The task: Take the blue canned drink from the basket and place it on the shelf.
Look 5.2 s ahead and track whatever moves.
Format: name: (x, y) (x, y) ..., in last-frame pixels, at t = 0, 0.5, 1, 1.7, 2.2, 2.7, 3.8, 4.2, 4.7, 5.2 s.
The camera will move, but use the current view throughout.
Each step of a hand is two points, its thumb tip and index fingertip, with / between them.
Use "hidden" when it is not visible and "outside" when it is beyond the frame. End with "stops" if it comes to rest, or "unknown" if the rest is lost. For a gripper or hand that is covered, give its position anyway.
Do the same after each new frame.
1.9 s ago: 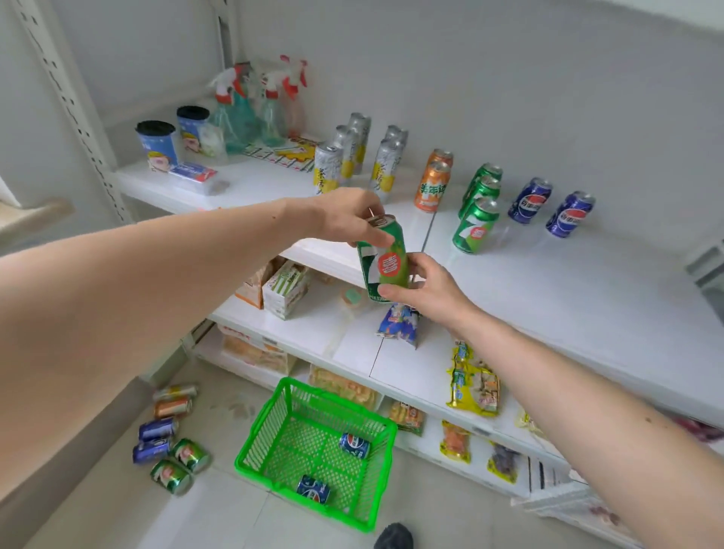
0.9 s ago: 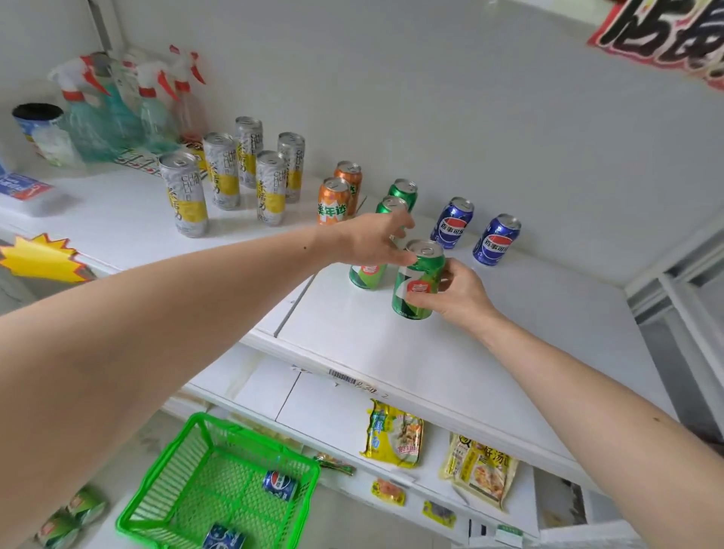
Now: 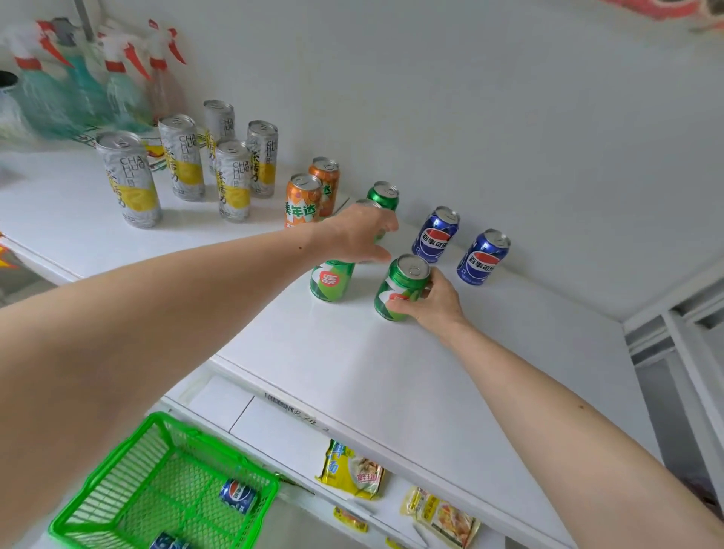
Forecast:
green 7UP can: (402, 288) (399, 287) (398, 289) (397, 277) (423, 248) (424, 240) (432, 240) (429, 235) stops
blue Pepsi can: (434, 235) (434, 235) (433, 235) (439, 253) (477, 285) (477, 285) (465, 282) (469, 284) (494, 278) (494, 278)
left hand: (388, 253)/(394, 224) (411, 282)/(416, 246) (416, 290)/(416, 248) (419, 276)/(415, 241) (446, 246)/(442, 215) (444, 234)/(439, 212) (441, 242)/(447, 213) (441, 277)/(435, 257) (335, 339)/(339, 314) (135, 429)/(146, 410)
right hand: (388, 304)/(410, 275) (453, 265)/(454, 237) (433, 231)/(446, 220) (446, 250)/(456, 243) (488, 283)/(498, 273) (488, 286)/(497, 271) (478, 286)/(489, 272) (478, 290)/(488, 269) (401, 303)/(425, 288) (195, 412)/(210, 401)

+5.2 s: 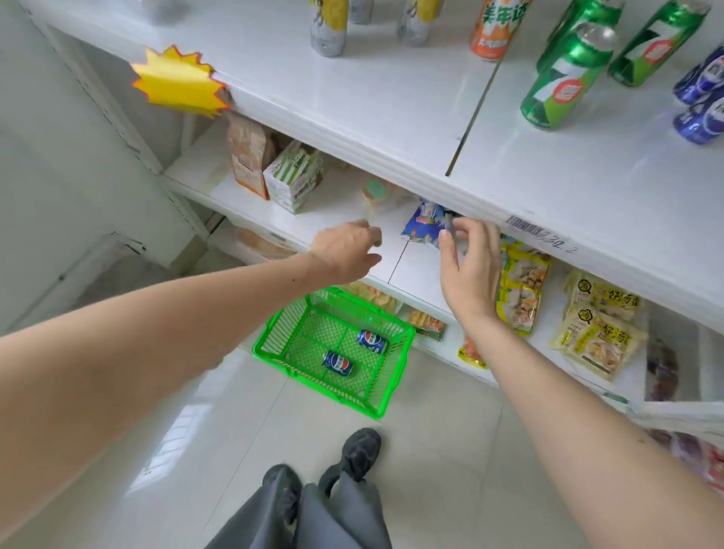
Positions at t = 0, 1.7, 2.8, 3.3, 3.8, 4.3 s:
blue Pepsi can: (337, 362) (336, 358) (345, 294) (498, 179) (674, 111) outside
left hand: (381, 254)/(378, 242) (330, 361)/(323, 352) (332, 345)/(328, 309) (473, 261)/(459, 206) (671, 171)/(642, 133) (670, 182)/(647, 141)
right hand: (446, 234)/(452, 227) (345, 353)/(348, 359) (348, 286)/(364, 263) (504, 151)/(532, 127) (699, 89)/(703, 69) outside

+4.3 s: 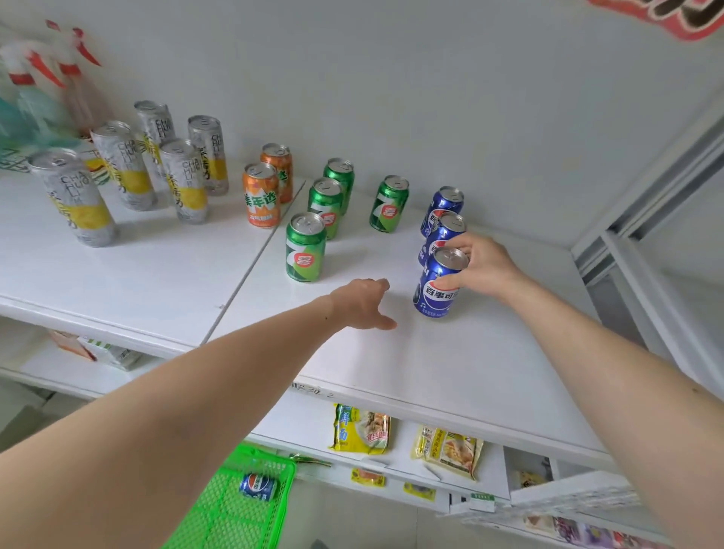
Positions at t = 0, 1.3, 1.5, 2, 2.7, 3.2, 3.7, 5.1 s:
blue Pepsi can: (258, 486) (258, 486) (258, 486) (258, 486) (258, 486) (255, 489) (235, 495) (40, 455)
left hand: (396, 320)/(383, 285) (309, 327)/(309, 303) (216, 354)/(221, 336) (94, 472)/(99, 460) (202, 510)/(197, 503) (223, 509)/(218, 502) (210, 505)/(203, 499) (29, 445)/(50, 399)
right hand: (434, 287)/(441, 251) (340, 266)/(342, 249) (257, 303)/(260, 290) (172, 432)/(180, 419) (250, 495)/(257, 485) (252, 508)/(268, 484) (227, 516)/(241, 498) (2, 498)/(82, 412)

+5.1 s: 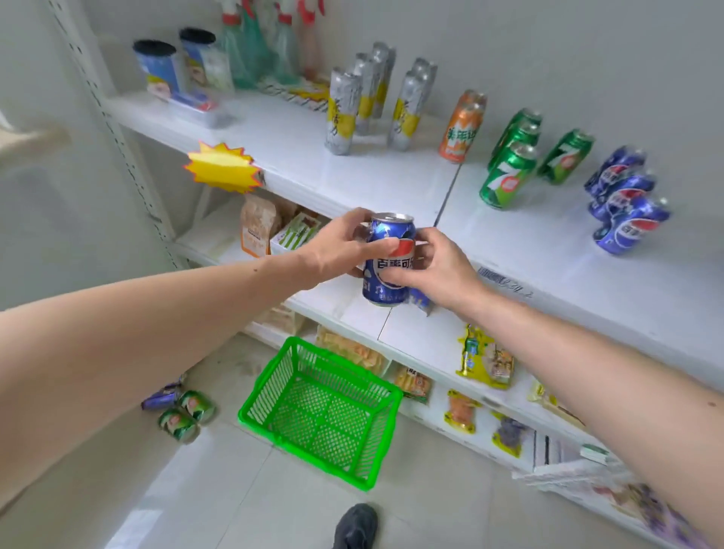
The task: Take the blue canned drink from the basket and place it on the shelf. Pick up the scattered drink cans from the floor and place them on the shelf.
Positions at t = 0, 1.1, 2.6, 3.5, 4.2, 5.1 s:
blue Pepsi can: (389, 259) (638, 215) (641, 190) (614, 185) (614, 185) hidden
left hand: (400, 245)/(389, 228) (677, 183)/(674, 180) (678, 181)/(639, 184) (669, 169)/(642, 165) (405, 251)/(388, 256) (115, 301)/(112, 307)
right hand: (378, 276)/(400, 244) (647, 213)/(664, 170) (653, 193)/(672, 167) (693, 140)/(691, 128) (441, 225)/(433, 211) (184, 282)/(176, 274)

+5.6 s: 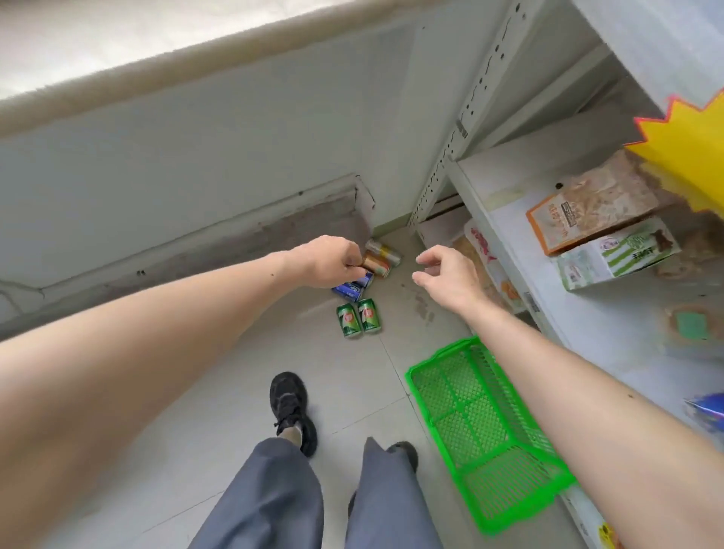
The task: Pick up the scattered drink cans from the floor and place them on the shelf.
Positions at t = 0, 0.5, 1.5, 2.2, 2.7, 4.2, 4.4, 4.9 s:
green 7UP can: (369, 316) (369, 316) (374, 311) (426, 223) (601, 182) hidden hidden hidden
left hand: (361, 270)/(350, 271) (352, 296)/(347, 293) (352, 310)/(349, 297) (426, 251)/(414, 224) (580, 242)/(587, 151) unknown
right hand: (415, 277)/(416, 264) (380, 298)/(393, 288) (367, 308)/(379, 303) (421, 219)/(440, 203) (603, 162)/(657, 140) unknown

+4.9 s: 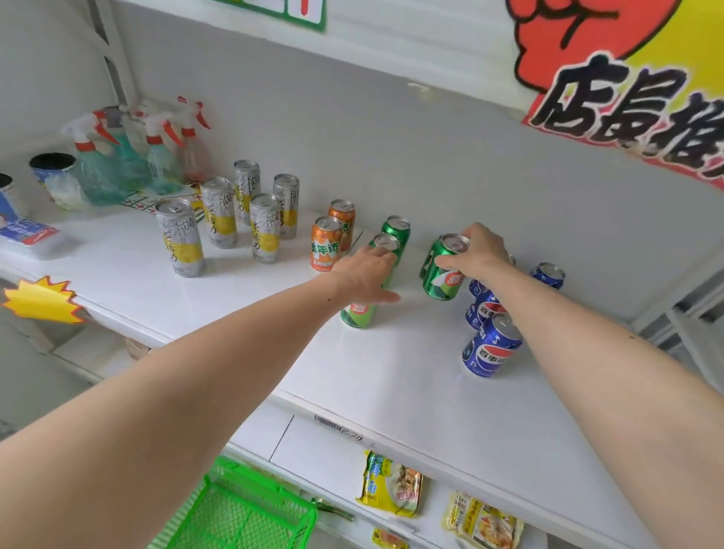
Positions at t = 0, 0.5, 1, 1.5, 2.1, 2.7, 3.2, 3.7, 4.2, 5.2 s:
green 7UP can: (446, 267) (443, 282) (435, 283) (435, 286) (435, 286) hidden hidden hidden hidden hidden
left hand: (399, 294)/(391, 256) (403, 294)/(389, 270) (401, 295)/(389, 269) (372, 298)/(366, 267) (19, 413)/(26, 363) outside outside outside outside outside
right hand: (433, 259)/(457, 244) (431, 279)/(450, 264) (428, 279)/(447, 260) (408, 219)/(426, 214) (55, 304)/(94, 288) outside outside outside outside outside

